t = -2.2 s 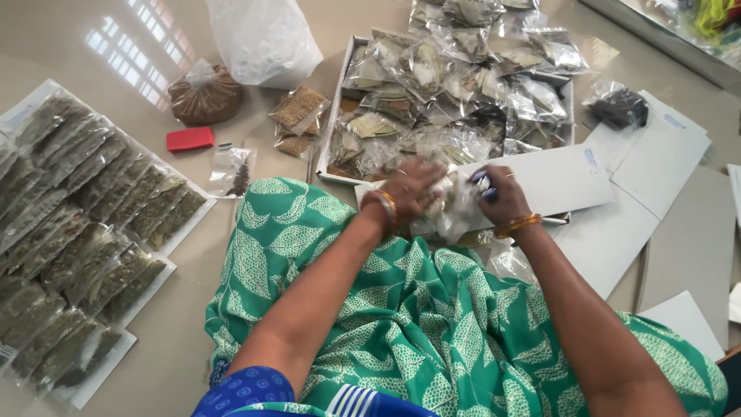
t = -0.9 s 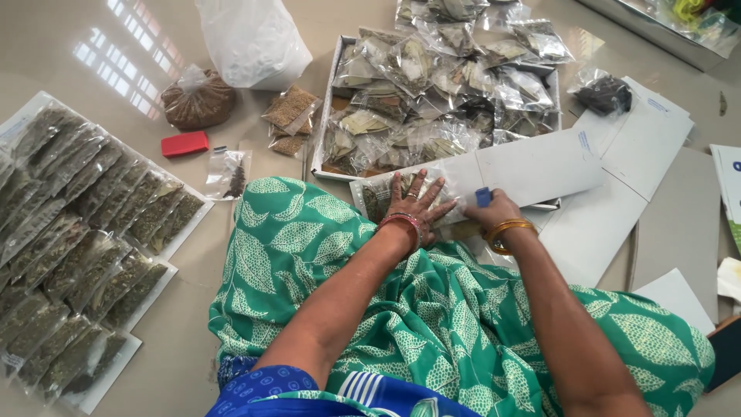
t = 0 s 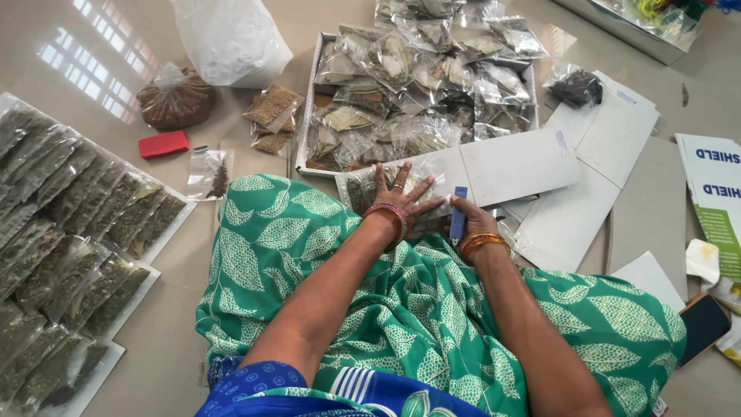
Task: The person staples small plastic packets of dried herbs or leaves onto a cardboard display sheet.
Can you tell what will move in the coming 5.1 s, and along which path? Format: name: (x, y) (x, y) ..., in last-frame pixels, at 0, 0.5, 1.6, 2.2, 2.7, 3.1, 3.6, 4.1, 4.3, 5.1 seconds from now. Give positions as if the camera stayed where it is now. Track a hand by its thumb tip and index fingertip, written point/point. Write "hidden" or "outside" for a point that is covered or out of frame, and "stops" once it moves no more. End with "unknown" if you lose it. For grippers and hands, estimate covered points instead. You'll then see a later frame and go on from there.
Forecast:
blue stapler: (459, 215) (473, 229) (465, 233) (466, 229) (455, 222) (444, 207) (472, 221) (471, 177) (469, 174) (414, 119)
white cardboard display sheet: (465, 174) (465, 176) (462, 174) (459, 175) (462, 173) (466, 171) (478, 183) (475, 193) (478, 203) (474, 208)
clear packet of dried leaves: (424, 188) (422, 190) (420, 189) (417, 189) (420, 188) (416, 193) (423, 209) (422, 212) (423, 216) (417, 216)
left hand: (411, 231)/(444, 199) (420, 243)/(445, 197) (416, 242)/(447, 197) (409, 238)/(445, 195) (409, 236)/(439, 189) (424, 190)/(417, 178) (418, 200)/(415, 173) (429, 186)/(431, 179) (427, 189)/(432, 183) (425, 190)/(422, 182)
right hand: (454, 197)/(453, 204) (466, 208)/(465, 225) (459, 212)/(454, 226) (461, 208)/(454, 223) (452, 202)/(445, 218) (442, 201)/(446, 223) (451, 230)/(478, 230) (466, 198)/(473, 163) (461, 201)/(464, 158) (388, 126)/(399, 134)

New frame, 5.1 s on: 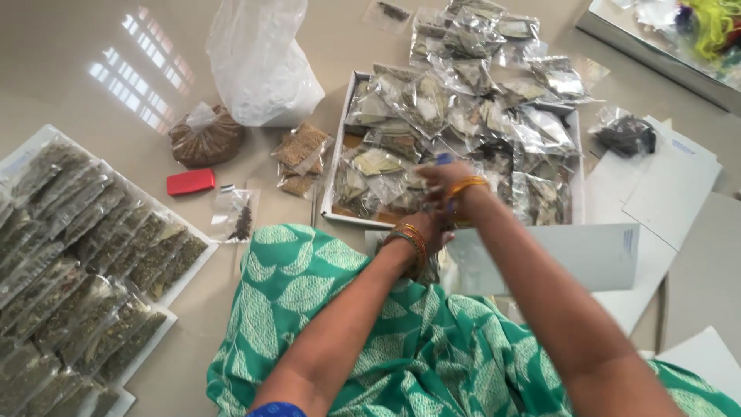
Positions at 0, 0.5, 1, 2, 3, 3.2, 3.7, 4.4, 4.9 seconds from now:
blue stapler: (443, 162) (556, 81) (520, 213) (505, 201) (501, 268) (496, 266) (489, 247) (532, 288) (440, 376)
white cardboard display sheet: (504, 258) (514, 212) (493, 208) (494, 209) (477, 210) (475, 209) (478, 206) (542, 216) (420, 305)
clear packet of dried leaves: (442, 262) (436, 235) (433, 224) (431, 213) hidden hidden hidden hidden hidden
clear packet of dried leaves: hidden (497, 142) (487, 250) (472, 218) (451, 215) (446, 213) (445, 211) (466, 224) (374, 310)
left hand: (452, 235)/(449, 226) (442, 196)/(441, 190) (433, 188)/(432, 187) (492, 269)/(481, 209) (447, 245)/(466, 216) (445, 243)/(464, 214) (452, 246)/(467, 212) (483, 183)/(472, 182) (385, 269)/(370, 265)
right hand: (416, 169)/(427, 175) (525, 100)/(535, 92) (492, 210)/(503, 196) (485, 209)/(495, 197) (490, 247)/(485, 254) (487, 243)/(482, 251) (481, 225)/(481, 246) (533, 252)/(521, 276) (437, 336)/(428, 363)

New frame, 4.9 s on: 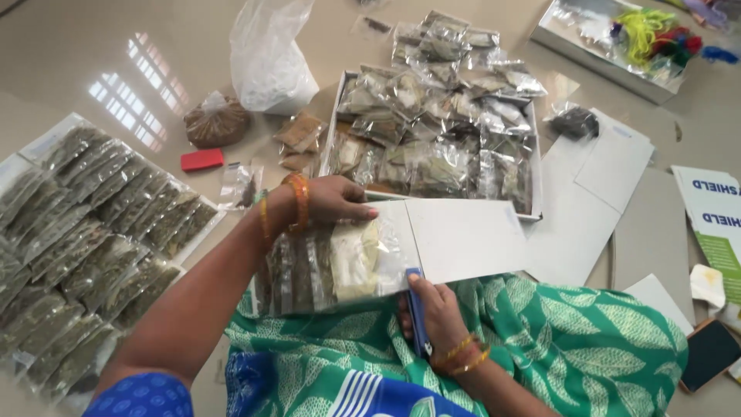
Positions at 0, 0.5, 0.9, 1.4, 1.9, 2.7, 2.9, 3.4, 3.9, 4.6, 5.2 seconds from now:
blue stapler: (417, 310) (426, 247) (400, 260) (463, 147) (436, 153) (409, 247) (421, 239) (424, 247) (417, 248) (401, 228) (437, 243)
white cardboard display sheet: (399, 251) (393, 274) (393, 283) (354, 264) (356, 271) (381, 257) (384, 259) (384, 264) (385, 265) (379, 271) (376, 256)
clear packet of dried leaves: (361, 257) (349, 302) (360, 315) (315, 283) (316, 291) (333, 274) (335, 275) (334, 280) (332, 280) (333, 300) (333, 286)
clear packet of dried leaves: (438, 169) (438, 169) (438, 169) (435, 177) (423, 182) (367, 268) (369, 269) (375, 269) (372, 270) (363, 280) (363, 263)
left hand: (370, 219)/(358, 222) (385, 255)/(381, 247) (382, 261)/(386, 258) (324, 237)/(321, 233) (330, 245)/(326, 244) (380, 236)/(368, 232) (374, 251)/(364, 237) (374, 255)/(364, 224) (365, 261)/(370, 227) (364, 264)/(369, 240) (356, 256)/(371, 214)
right hand: (413, 277)/(406, 302) (418, 273)/(416, 225) (409, 276)/(410, 252) (452, 154)/(465, 153) (440, 170)/(442, 153) (404, 257)/(401, 236) (412, 250)/(407, 233) (405, 263)/(410, 245) (398, 264)/(405, 248) (407, 255)/(391, 216) (412, 247)/(421, 239)

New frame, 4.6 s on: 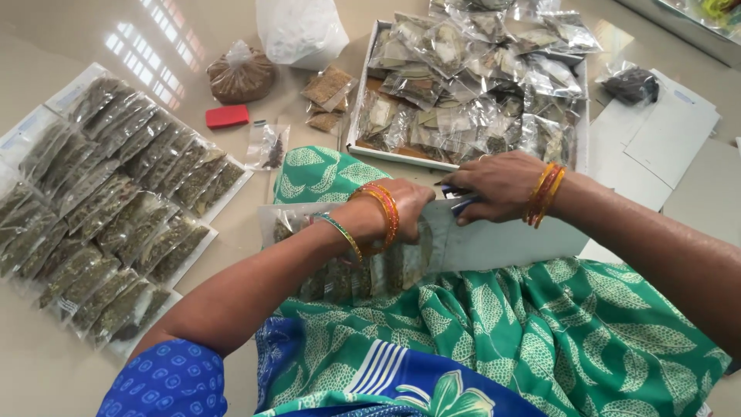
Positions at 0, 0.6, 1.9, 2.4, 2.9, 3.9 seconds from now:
blue stapler: (460, 199) (496, 218) outside (565, 354) stops
white cardboard display sheet: (428, 243) (421, 228) (420, 236) (413, 234) stops
clear packet of dried leaves: (415, 253) (414, 235) (419, 241) (403, 249) (432, 252) (443, 256)
left hand: (412, 235)/(418, 209) (403, 225)/(421, 181) (405, 229)/(422, 185) (423, 198)/(422, 193) (421, 229)/(420, 203) (440, 229)/(440, 215)
right hand: (460, 227)/(444, 183) (465, 219)/(475, 211) (686, 324)/(701, 331) (481, 239)/(482, 201) (481, 214)/(472, 215) (608, 138)/(593, 149)

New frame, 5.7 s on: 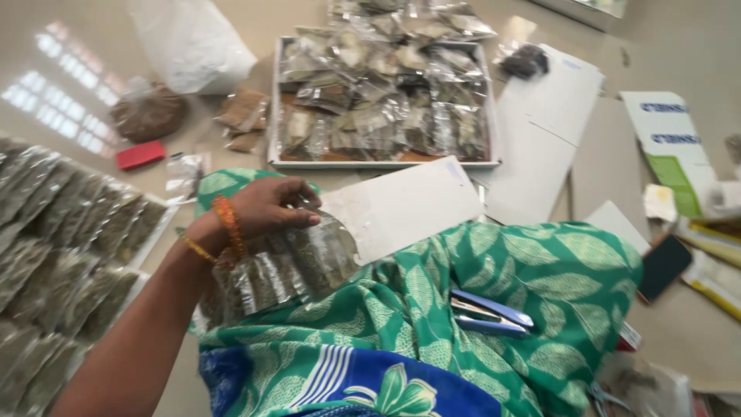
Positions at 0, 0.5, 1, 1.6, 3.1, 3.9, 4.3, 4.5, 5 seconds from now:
blue stapler: (491, 314) (491, 314) (491, 314) hidden (373, 253) (358, 257) (352, 265) (354, 264) (346, 221)
white cardboard display sheet: (347, 234) (346, 229) (355, 226) (352, 223) (318, 169) (324, 179) (326, 190) (323, 195) (315, 247)
clear packet of dried leaves: (324, 253) (327, 236) (331, 239) (319, 242) (247, 230) (255, 232) (259, 250) (265, 251) (280, 272)
left hand: (315, 218)/(315, 203) (316, 211)/(313, 192) (316, 215)/(319, 188) (345, 246)/(331, 195) (296, 274)/(280, 205) (308, 276)/(301, 216) (307, 271)/(279, 223) (269, 260)/(248, 213) (281, 286)/(288, 250)

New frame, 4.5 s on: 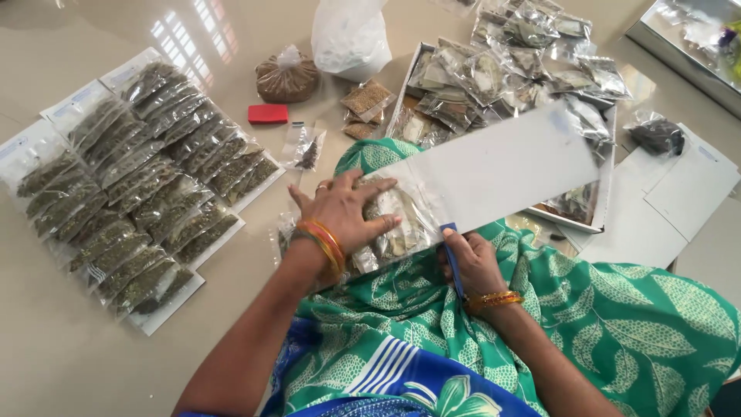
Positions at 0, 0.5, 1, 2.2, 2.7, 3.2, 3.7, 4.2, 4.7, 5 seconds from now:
blue stapler: (454, 259) (484, 212) (463, 202) (507, 83) (463, 202) (493, 210) (472, 224) (494, 239) (467, 273) (458, 266)
white cardboard display sheet: (438, 193) (426, 231) (425, 226) (417, 211) (420, 206) (420, 206) (419, 211) (410, 214) (423, 216) (432, 210)
clear packet of dried leaves: (398, 215) (418, 233) (414, 222) (404, 205) (394, 194) (394, 194) (390, 188) (375, 194) (379, 194) (380, 191)
clear packet of dried leaves: hidden hidden hidden (463, 86) (423, 250) (428, 232) (428, 219) (418, 210) stops
left hand: (401, 223)/(391, 181) (412, 245)/(431, 218) (412, 235)/(434, 212) (384, 203)/(384, 169) (361, 191)/(357, 162) (327, 177)/(325, 162) (448, 260)/(446, 191) (420, 258)/(443, 211) (425, 260)/(452, 220) (436, 260)/(451, 214)
right hand: (448, 230)/(447, 251) (473, 242)/(463, 179) (465, 226)/(466, 196) (499, 92)/(510, 85) (451, 206)/(452, 193) (464, 213)/(470, 199) (450, 211)/(451, 206) (481, 229)/(483, 219) (461, 244)/(444, 260) (456, 237)/(444, 258)

